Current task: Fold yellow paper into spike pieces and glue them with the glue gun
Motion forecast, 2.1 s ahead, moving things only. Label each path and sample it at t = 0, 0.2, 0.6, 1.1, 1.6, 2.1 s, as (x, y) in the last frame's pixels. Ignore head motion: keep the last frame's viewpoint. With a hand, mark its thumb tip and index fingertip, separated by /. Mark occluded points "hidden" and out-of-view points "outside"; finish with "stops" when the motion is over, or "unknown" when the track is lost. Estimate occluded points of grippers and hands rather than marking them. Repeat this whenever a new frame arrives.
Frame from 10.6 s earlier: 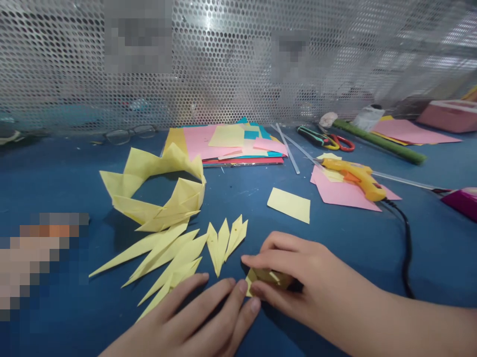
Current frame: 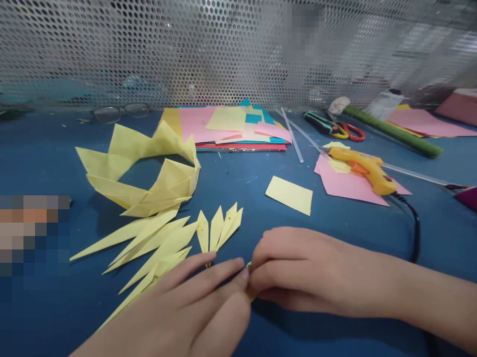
small folded yellow paper piece: (251, 283) (248, 286) (248, 286) (250, 272) (242, 296) (249, 282)
left hand: (236, 347)/(243, 303) (234, 325)/(244, 300) (228, 341)/(245, 309) unknown
right hand: (261, 290)/(249, 295) (260, 291)/(248, 297) (257, 285)/(252, 297) (255, 300)/(263, 310) (250, 292)/(250, 300) (252, 285)/(261, 285)

